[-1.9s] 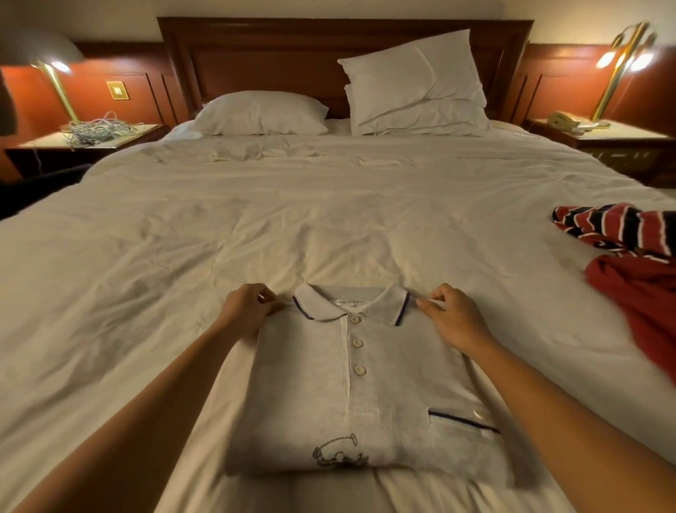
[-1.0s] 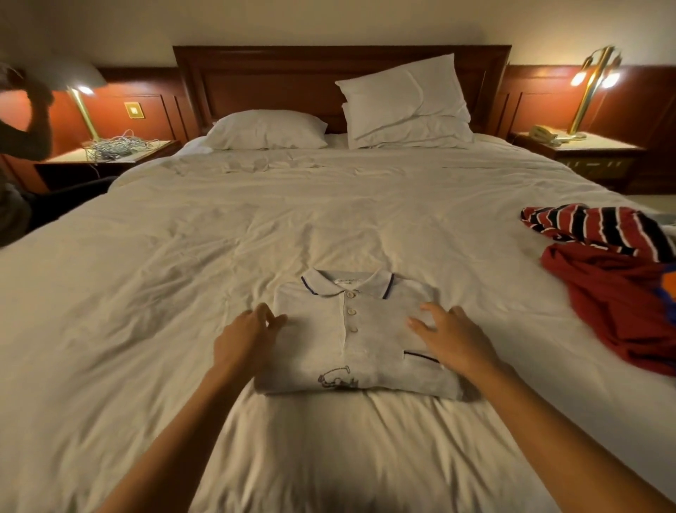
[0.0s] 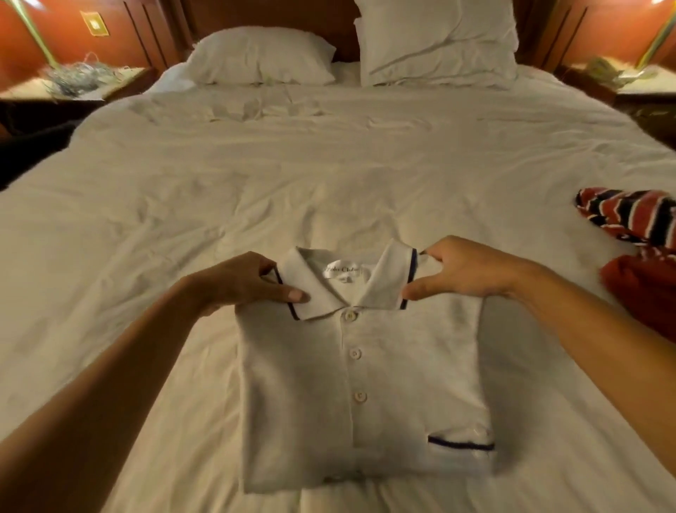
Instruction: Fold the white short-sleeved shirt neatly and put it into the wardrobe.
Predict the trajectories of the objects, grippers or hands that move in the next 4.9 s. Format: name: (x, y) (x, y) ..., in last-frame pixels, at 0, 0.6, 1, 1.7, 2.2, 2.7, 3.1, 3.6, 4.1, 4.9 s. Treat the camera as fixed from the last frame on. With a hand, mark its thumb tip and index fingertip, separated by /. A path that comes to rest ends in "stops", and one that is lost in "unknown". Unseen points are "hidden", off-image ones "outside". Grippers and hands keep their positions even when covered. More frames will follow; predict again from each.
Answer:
white polo shirt with navy trim: (362, 370) outside hidden hidden hidden hidden hidden hidden hidden hidden

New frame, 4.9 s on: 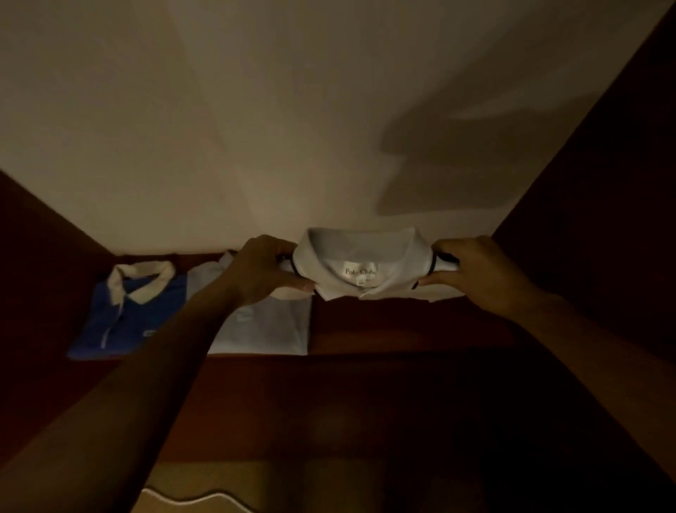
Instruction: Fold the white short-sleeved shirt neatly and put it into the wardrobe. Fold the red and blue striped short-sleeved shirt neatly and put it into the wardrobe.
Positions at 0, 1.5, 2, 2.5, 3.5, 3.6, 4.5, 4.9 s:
white polo shirt with navy trim: (364, 275) (359, 314) (359, 314) hidden hidden hidden hidden hidden
left hand: (314, 291)/(313, 267) (337, 286)/(328, 274) (172, 296)/(152, 297) outside unknown
right hand: (414, 286)/(425, 274) (386, 284)/(393, 280) (244, 257)/(258, 250) outside unknown

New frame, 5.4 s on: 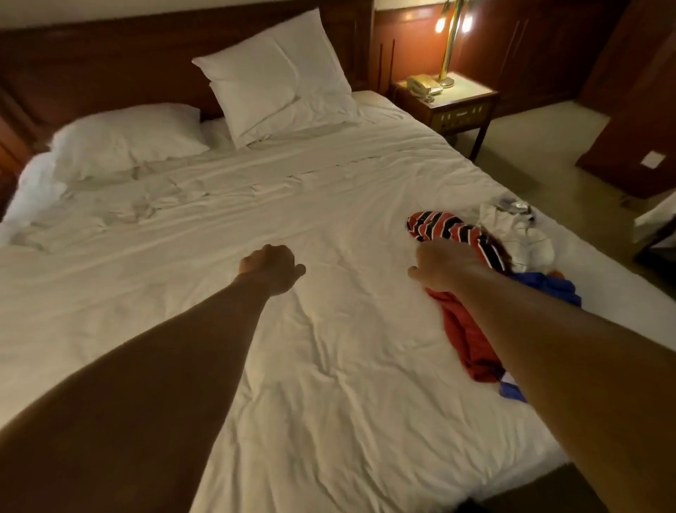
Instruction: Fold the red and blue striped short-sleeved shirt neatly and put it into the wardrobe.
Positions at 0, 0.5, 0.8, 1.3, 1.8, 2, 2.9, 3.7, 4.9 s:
red and blue striped shirt: (456, 232) (458, 239) (453, 235) (343, 208) (202, 273) (250, 328) (310, 418) (299, 432) (264, 394)
left hand: (301, 268)/(289, 279) (448, 228)/(439, 247) (434, 212)/(435, 216) (383, 57)/(378, 81) (73, 160)/(74, 138) (139, 283)/(131, 267) (273, 415)/(282, 423) (210, 461)/(210, 437) (138, 378)/(125, 367)
right hand: (409, 264)/(422, 260) (476, 236)/(484, 235) (471, 216)/(470, 223) (401, 81)/(379, 94) (182, 145)/(195, 175) (218, 267)/(247, 251) (341, 413)/(347, 392) (320, 420)/(311, 367) (343, 381)/(329, 339)

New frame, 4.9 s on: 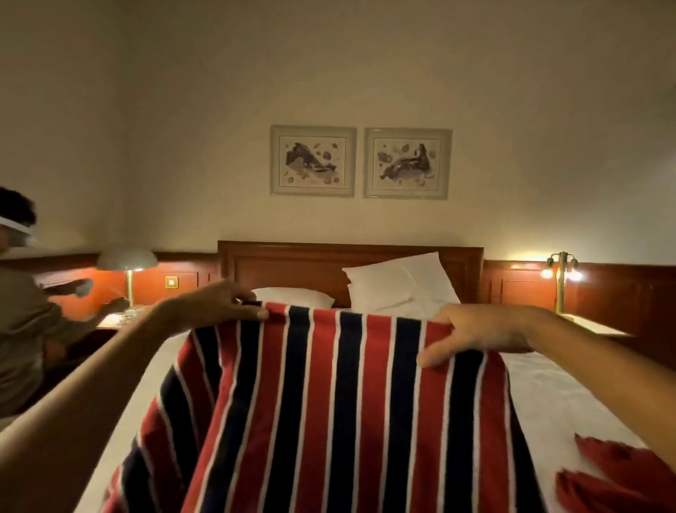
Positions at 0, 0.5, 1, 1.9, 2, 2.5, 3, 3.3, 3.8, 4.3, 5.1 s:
red and blue striped shirt: (333, 423) (347, 232) (334, 472) outside outside outside outside outside outside outside outside
right hand: (423, 367)/(413, 360) (417, 184)/(439, 172) outside outside outside outside outside outside (463, 458)/(471, 479) (462, 435)/(470, 449) outside

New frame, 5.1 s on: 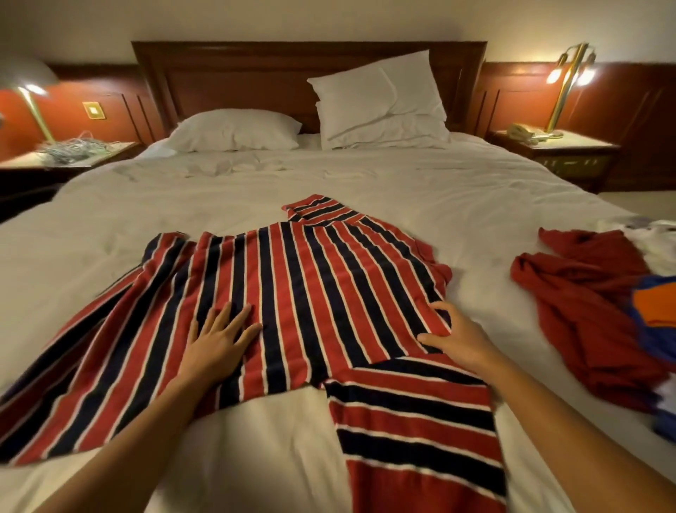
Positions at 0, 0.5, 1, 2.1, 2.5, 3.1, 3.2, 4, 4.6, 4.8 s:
red and blue striped shirt: (285, 312) (254, 328) (230, 331) (245, 325) (247, 309) (235, 304) (232, 303) (240, 309) (230, 306) (231, 303)
left hand: (252, 332)/(250, 305) (186, 396)/(191, 361) (78, 378)/(67, 355) (125, 274)/(120, 277) (172, 250)/(158, 241) (132, 252)/(120, 249) (110, 245)/(98, 232) (135, 248)/(116, 254) (112, 250)/(96, 263) (114, 236)/(117, 247)
right hand: (416, 336)/(431, 307) (348, 507)/(351, 435) (296, 393)/(301, 394) (245, 287)/(264, 264) (245, 257)/(260, 239) stops

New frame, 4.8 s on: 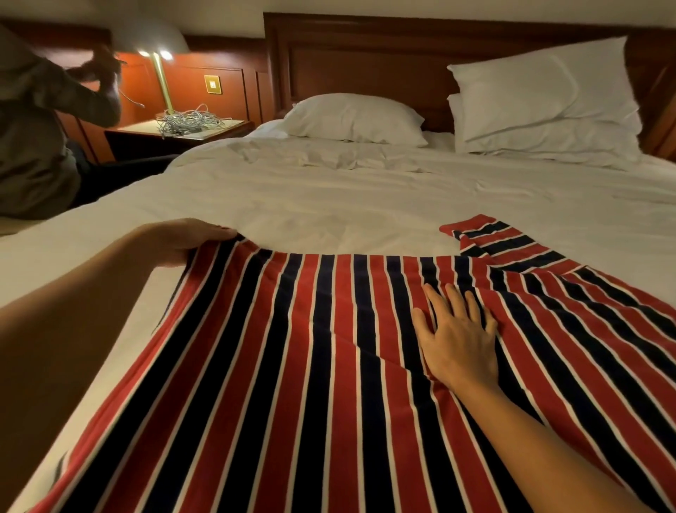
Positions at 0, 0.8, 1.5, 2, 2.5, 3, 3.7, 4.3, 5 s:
red and blue striped shirt: (380, 370) (383, 368) outside outside outside outside (460, 389) (505, 431) outside
left hand: (238, 237)/(236, 250) (232, 245)/(191, 234) outside/(142, 417) outside outside outside (219, 409)/(183, 353) (143, 401)/(125, 401) (44, 500)/(52, 468)
right hand: (418, 308)/(431, 283) (416, 308)/(430, 283) outside outside unknown

